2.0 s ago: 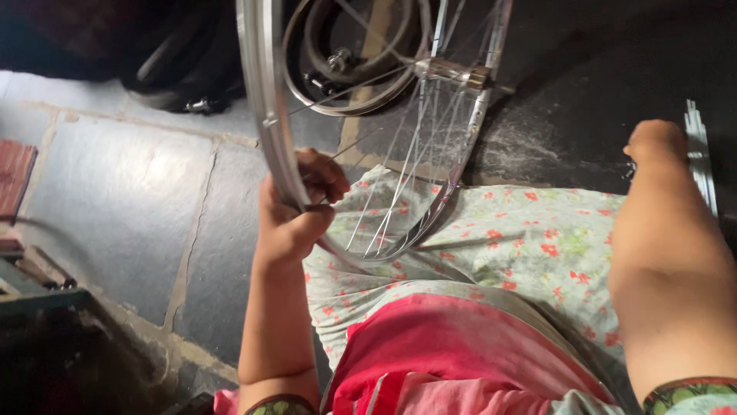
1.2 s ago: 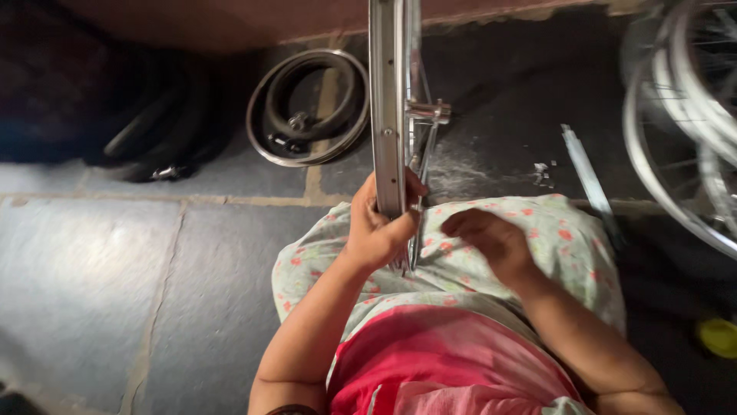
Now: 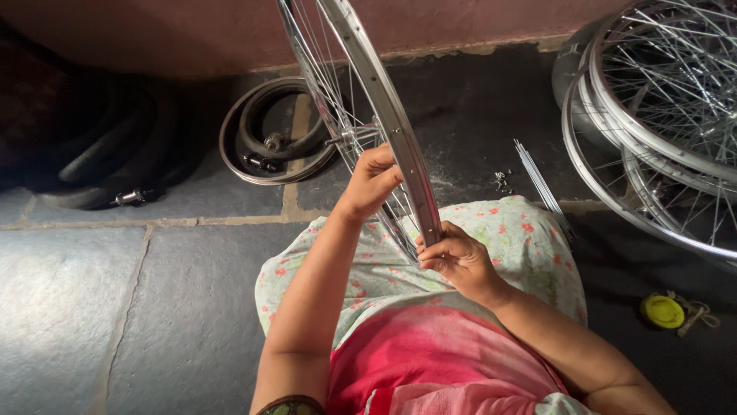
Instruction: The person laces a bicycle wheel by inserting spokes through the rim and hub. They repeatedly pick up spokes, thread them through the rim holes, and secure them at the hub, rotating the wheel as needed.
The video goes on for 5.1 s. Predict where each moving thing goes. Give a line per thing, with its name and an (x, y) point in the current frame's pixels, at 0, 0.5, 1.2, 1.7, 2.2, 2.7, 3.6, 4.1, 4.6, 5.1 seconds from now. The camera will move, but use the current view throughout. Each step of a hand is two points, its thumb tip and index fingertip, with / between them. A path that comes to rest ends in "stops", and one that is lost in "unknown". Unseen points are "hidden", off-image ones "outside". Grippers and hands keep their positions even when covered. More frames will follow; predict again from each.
small metal spoke nipple: hidden (455, 186) (410, 162) (408, 165) (411, 169) (408, 165) hidden hidden hidden hidden
left hand: (411, 170)/(419, 169) (407, 168)/(413, 168) (408, 167)/(415, 163) (405, 169)/(413, 164) (406, 171)/(411, 165) (408, 164)/(422, 155) (436, 196)/(434, 161) (431, 203)/(428, 161) (427, 205)/(415, 155) (423, 208)/(408, 164)
right hand: (423, 267)/(423, 260) (457, 189)/(460, 182) (415, 173)/(412, 164) (413, 175)/(410, 165) (425, 189)/(411, 172) (416, 175)/(410, 164) (402, 174)/(404, 132) (429, 185)/(425, 176) (422, 191)/(416, 177) (416, 202)/(410, 187)

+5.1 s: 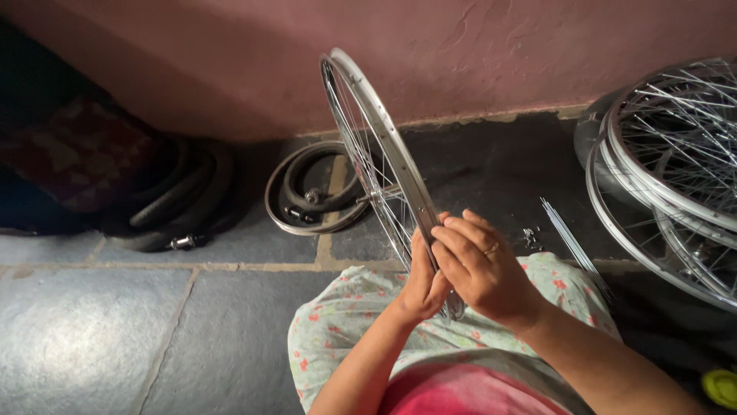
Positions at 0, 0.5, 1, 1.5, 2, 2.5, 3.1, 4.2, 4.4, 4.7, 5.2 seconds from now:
partly laced silver bicycle wheel: (388, 187) (387, 185) (391, 189) (389, 194) (385, 190) (381, 183) (383, 181) (366, 177) (369, 178) (379, 180) (404, 167)
left hand: (451, 263)/(437, 222) (450, 263)/(437, 223) (449, 270)/(444, 227) (452, 276)/(443, 232) (450, 273)/(440, 235) (445, 281)/(440, 235) (442, 281)/(440, 235) (342, 260)/(336, 231) (349, 288)/(339, 269) (377, 303)/(340, 284) (378, 240)/(376, 188)
right hand: (444, 257)/(439, 243) (443, 252)/(438, 241) (446, 257)/(443, 246) (444, 260)/(442, 252) (435, 249)/(436, 241) (359, 76)/(349, 73) (343, 77)/(346, 82) (476, 209)/(477, 199) (534, 244)/(536, 233) (588, 256)/(591, 259) (589, 269)/(600, 280)

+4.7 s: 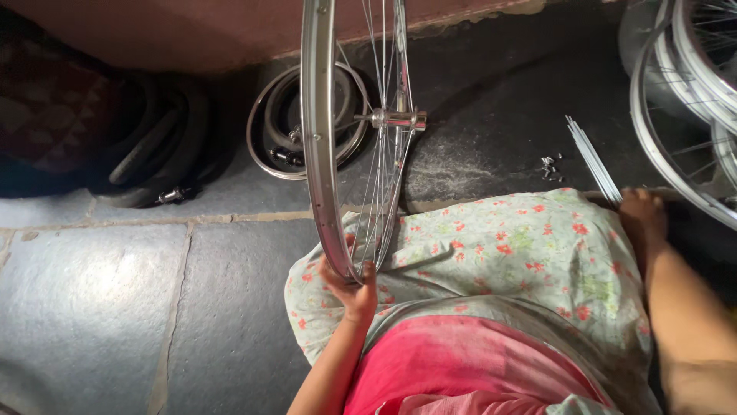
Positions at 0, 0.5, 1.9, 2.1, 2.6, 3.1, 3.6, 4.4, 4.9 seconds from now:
partly laced silver bicycle wheel: (363, 119) (386, 108) (326, 118) (320, 115) (318, 114) (319, 114) (328, 113) (346, 117) (332, 127)
thin steel spoke: hidden hidden (503, 71) (514, 92) (473, 107) (481, 104) (462, 106) (413, 113) (337, 144)
left hand: (371, 261)/(329, 245) (362, 203)/(351, 140) (281, 245)/(237, 188) (270, 240)/(222, 184) (271, 243)/(218, 189) (275, 244)/(223, 188) (285, 241)/(236, 187) (305, 153)/(317, 138) (283, 150)/(287, 149)
right hand: (614, 184)/(617, 187) (614, 199)/(625, 210) (484, 113)/(487, 94) (501, 111)/(503, 107) (529, 98)/(512, 101) (544, 96)/(526, 99) (518, 98)/(505, 100) (432, 117)/(431, 109) (428, 123)/(431, 111)

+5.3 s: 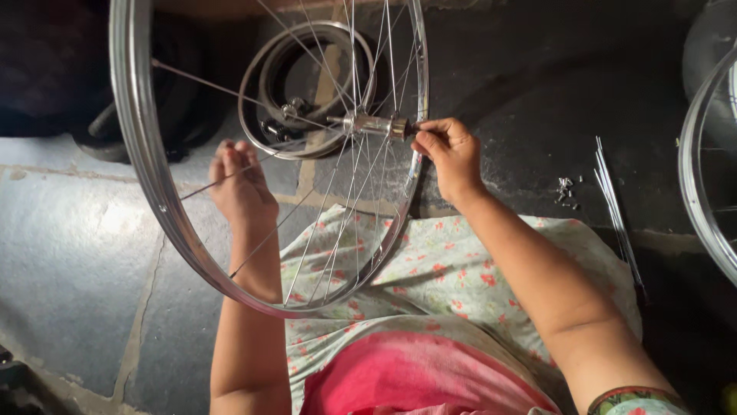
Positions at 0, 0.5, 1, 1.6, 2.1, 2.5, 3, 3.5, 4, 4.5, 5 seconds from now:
partly laced silver bicycle wheel: (299, 124) (306, 129) (303, 133) (301, 129) (295, 131) (311, 132) (296, 125) (299, 135) (378, 135) (389, 115) (385, 113)
thin steel spoke: (282, 148) (269, 124) (267, 120) (278, 183) (279, 203) (291, 187) (281, 194) (324, 186) (367, 177) (412, 169) (413, 146)
left hand: (224, 150)/(228, 146) (235, 107)/(203, 106) (205, 101)/(230, 93) (205, 233)/(224, 215) (265, 277)/(248, 242) (263, 271)/(247, 248) (263, 269)/(249, 240) (301, 265)/(299, 236) (428, 253)/(415, 239) (436, 210)/(455, 192) (459, 210)/(464, 204)
right hand: (421, 135)/(424, 130) (418, 138)/(420, 133) (417, 139)/(419, 135) (416, 140)/(419, 134) (478, 133)/(471, 114) (573, 176)/(570, 168) (554, 180)/(577, 171) (494, 166)/(490, 165) (409, 321)/(404, 304) (432, 312)/(431, 302) (443, 315)/(444, 302)

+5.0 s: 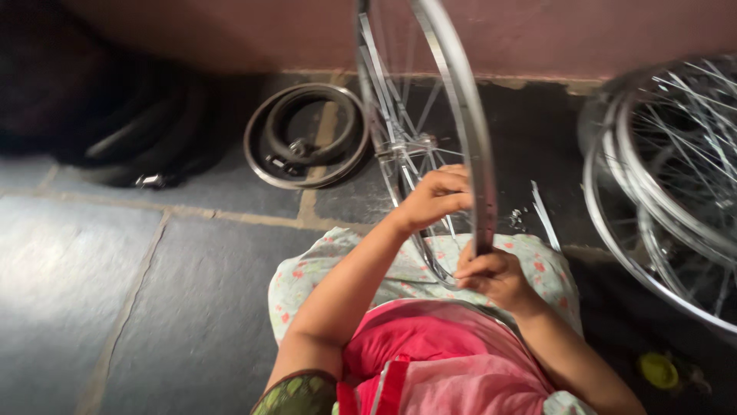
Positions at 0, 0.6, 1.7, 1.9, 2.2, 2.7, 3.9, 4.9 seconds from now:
partly laced silver bicycle wheel: (424, 144) (422, 141) (421, 146) (418, 146) (421, 144) (424, 136) (426, 136) (411, 136)
thin steel spoke: (443, 165) (450, 157) (449, 158) (449, 157) (457, 156) (464, 155) (464, 155) (459, 152)
left hand: (475, 206)/(477, 204) (479, 208)/(483, 204) (481, 212)/(485, 205) (482, 213)/(486, 204) (489, 209)/(494, 199) (499, 207)/(503, 200) (503, 206)/(508, 204) (498, 197)/(506, 199)
right hand: (461, 288)/(462, 278) (468, 291)/(469, 279) (501, 208)/(506, 207) (490, 207)/(488, 203) (504, 208)/(496, 206) (514, 212)/(508, 213) (523, 218)/(511, 211) (523, 220)/(511, 208)

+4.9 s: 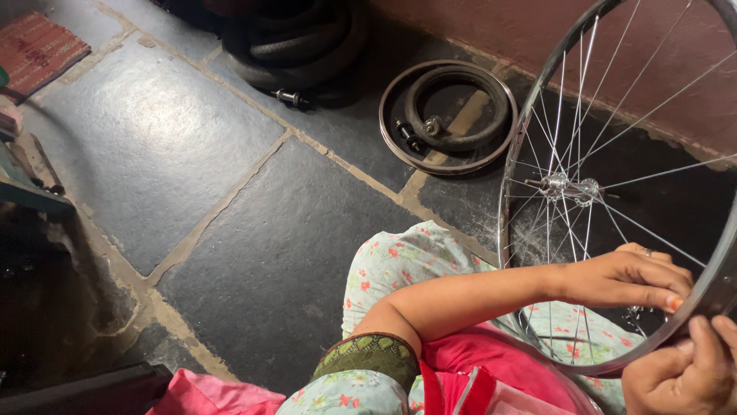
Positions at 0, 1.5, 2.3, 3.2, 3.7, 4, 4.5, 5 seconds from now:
thin steel spoke: (653, 234) (653, 236) (656, 237) (636, 218) hidden hidden hidden hidden
left hand: (680, 310)/(686, 315) (662, 306)/(672, 310) (669, 310)/(681, 318) (625, 285)/(640, 273) (645, 310)/(635, 223) (608, 303)/(618, 236) (570, 303)/(605, 244) (568, 305)/(604, 243)
right hand: (700, 352)/(692, 331) (684, 349)/(684, 319) (681, 350)/(689, 314) (573, 327)/(673, 319) (521, 315)/(554, 289) (526, 325)/(549, 298) outside outside/(709, 59)

